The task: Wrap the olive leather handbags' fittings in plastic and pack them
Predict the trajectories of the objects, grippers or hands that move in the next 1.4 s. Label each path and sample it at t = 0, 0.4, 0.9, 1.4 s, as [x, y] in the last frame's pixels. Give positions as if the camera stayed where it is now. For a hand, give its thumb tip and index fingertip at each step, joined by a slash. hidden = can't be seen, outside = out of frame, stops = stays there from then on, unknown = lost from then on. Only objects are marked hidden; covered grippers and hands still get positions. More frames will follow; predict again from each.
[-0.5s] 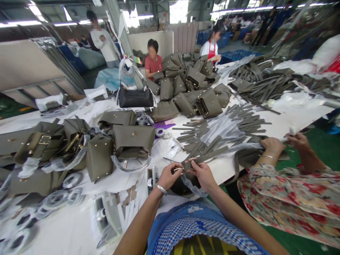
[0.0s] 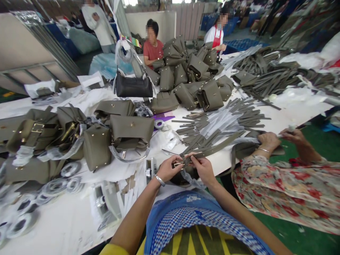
olive strap with plastic sleeve: [193, 178] [191, 170] [192, 178] [191, 181]
left hand: [183, 166]/[183, 161] [184, 171]/[184, 163] [174, 167]/[173, 159] [176, 169]/[174, 162]
right hand: [192, 157]/[188, 156] [189, 154]/[187, 153] [215, 138]/[210, 144] [194, 161]/[198, 170]

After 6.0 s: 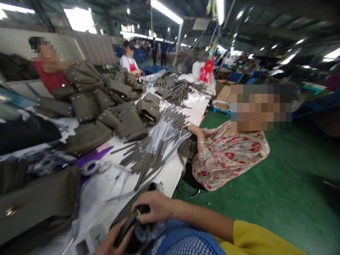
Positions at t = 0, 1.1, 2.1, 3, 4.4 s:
olive leather handbag: [137, 221] [131, 234] [135, 223] [137, 224] [138, 217]
olive strap with plastic sleeve: [139, 225] [131, 227] [144, 235] [148, 238] [149, 237]
left hand: [132, 229]/[134, 217] [122, 241]/[120, 233] [125, 232]/[123, 222] [131, 235]/[128, 226] [117, 243]/[113, 234]
right hand: [141, 218]/[134, 210] [126, 219]/[128, 215] [128, 217]/[137, 218] [128, 228]/[136, 229] [131, 240]/[128, 231]

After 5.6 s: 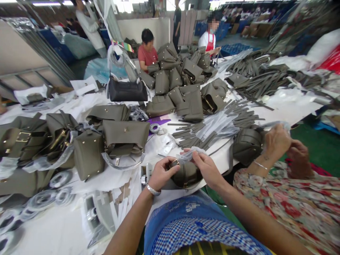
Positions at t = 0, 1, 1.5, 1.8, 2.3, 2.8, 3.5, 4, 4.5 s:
olive leather handbag: [183, 174] [190, 172] [190, 173] [191, 173] [191, 172] [195, 179] [199, 174] [193, 174] [190, 170]
olive strap with plastic sleeve: [190, 153] [191, 150] [187, 150] [189, 154] [191, 154] [196, 158] [187, 152] [192, 144] [190, 151]
left hand: [180, 167]/[178, 164] [176, 168]/[179, 166] [170, 175]/[173, 170] [178, 177]/[181, 174] [183, 172]/[178, 157] [186, 171]/[189, 172] [185, 146]/[185, 145] [196, 149]/[195, 144] [184, 163]/[184, 158]
right hand: [191, 154]/[183, 155] [177, 176]/[177, 178] [179, 179]/[175, 168] [182, 181]/[179, 171] [208, 152]/[204, 153] [216, 148]/[206, 151] [188, 177]/[184, 165] [184, 181]/[182, 178] [186, 186]/[180, 185]

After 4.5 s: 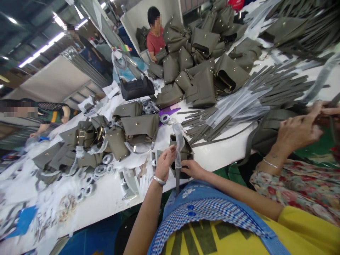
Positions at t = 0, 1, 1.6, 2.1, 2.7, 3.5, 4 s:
olive strap with plastic sleeve: [178, 140] [173, 143] [177, 160] [179, 153] [178, 149] [169, 159] [168, 161]
left hand: [170, 151]/[174, 147] [170, 163]/[169, 156] [169, 167]/[169, 160] [165, 165]/[162, 158] [162, 164]/[158, 154] [201, 153]/[199, 150] [199, 160]/[197, 155]
right hand: [180, 170]/[176, 169] [178, 143]/[172, 142] [193, 139]/[189, 145] [194, 150]/[187, 147] [173, 158]/[170, 154] [197, 157]/[194, 161] [202, 157]/[203, 160]

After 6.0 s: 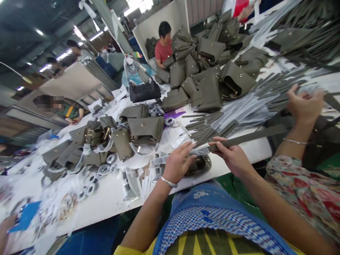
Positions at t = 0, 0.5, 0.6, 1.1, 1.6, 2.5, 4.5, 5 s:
olive strap with plastic sleeve: [202, 150] [191, 147] [190, 145] [187, 146] [183, 150] [156, 166] hidden hidden
left hand: [194, 156]/[195, 144] [168, 148]/[168, 152] [170, 145]/[171, 149] [205, 145]/[202, 148] [196, 145]/[191, 153] [197, 150]/[197, 152] unknown
right hand: [218, 143]/[214, 139] [225, 135]/[222, 135] [223, 134]/[220, 134] [215, 139]/[211, 139] [226, 139]/[220, 140] [206, 159]/[205, 147] unknown

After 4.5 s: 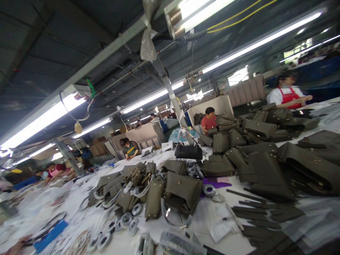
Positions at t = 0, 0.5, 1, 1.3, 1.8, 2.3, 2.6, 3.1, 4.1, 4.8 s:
olive strap with plastic sleeve: hidden hidden outside [188, 238] [184, 239] [189, 251] [192, 251] [187, 253] stops

